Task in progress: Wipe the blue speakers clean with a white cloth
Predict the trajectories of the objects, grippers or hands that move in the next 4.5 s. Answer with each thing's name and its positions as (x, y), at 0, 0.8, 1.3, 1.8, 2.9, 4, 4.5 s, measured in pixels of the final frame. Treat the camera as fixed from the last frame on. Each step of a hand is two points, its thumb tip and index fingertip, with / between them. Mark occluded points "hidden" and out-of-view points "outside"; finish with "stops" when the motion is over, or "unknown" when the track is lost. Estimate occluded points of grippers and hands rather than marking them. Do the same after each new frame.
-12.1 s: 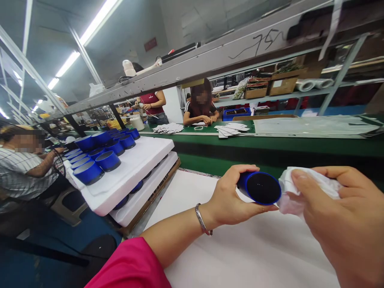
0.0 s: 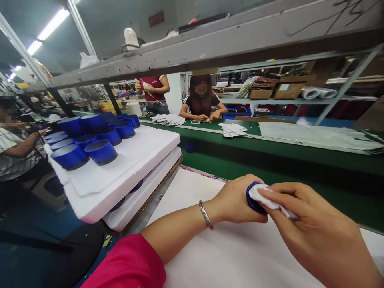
white cloth: (270, 199) (263, 207) (265, 204) (267, 210) (255, 203) (256, 191) (258, 195)
left hand: (274, 222)/(266, 191) (267, 220)/(260, 191) (261, 217)/(256, 188) (263, 222)/(256, 192) (268, 226)/(259, 209) (267, 227)/(261, 206) (270, 215)/(264, 187)
right hand: (275, 196)/(263, 191) (264, 201)/(256, 196) (257, 201)/(250, 196) (254, 203)/(249, 199) (250, 197)/(244, 194) (270, 188)/(269, 182) unknown

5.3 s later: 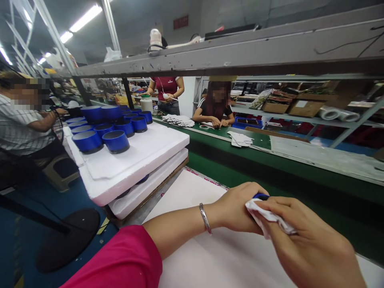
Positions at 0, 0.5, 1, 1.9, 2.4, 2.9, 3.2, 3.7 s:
round blue speaker: (260, 200) (258, 192) (252, 197) (274, 222) (269, 224) (275, 211) (260, 188) (264, 196)
white cloth: (268, 217) (274, 217) (279, 218) (304, 221) (307, 219) (312, 216) (304, 222) (300, 211)
left hand: (270, 236)/(267, 202) (271, 224)/(254, 185) (269, 223)/(248, 200) (278, 231)/(279, 203) (264, 220)/(290, 193) (294, 244)/(274, 191) (256, 180)/(268, 181) (256, 181)/(276, 188)

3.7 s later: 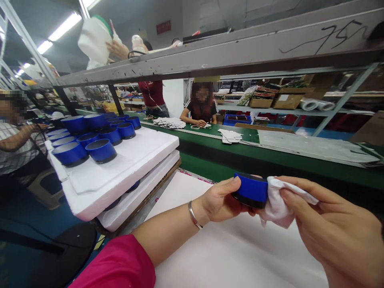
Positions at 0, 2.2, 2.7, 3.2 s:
round blue speaker: (250, 190) (240, 180) (232, 182) (247, 194)
white cloth: (283, 201) hidden (246, 223) (277, 203)
left hand: (240, 177)/(262, 181) (223, 165)/(249, 175) (225, 161)/(243, 175) (237, 174)/(253, 177)

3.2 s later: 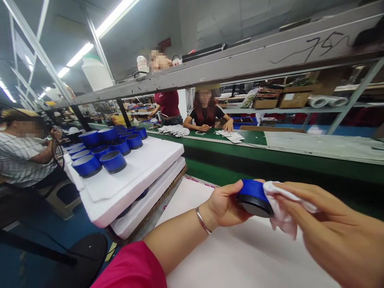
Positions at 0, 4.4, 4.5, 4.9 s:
round blue speaker: (254, 198) (204, 163) stops
round blue speaker: (113, 162) (266, 200) (267, 204) (276, 215)
white cloth: (285, 207) hidden (303, 217) (313, 224)
left hand: (243, 178)/(259, 181) (270, 218)/(272, 189) (271, 221)/(275, 195) (281, 240)/(280, 209)

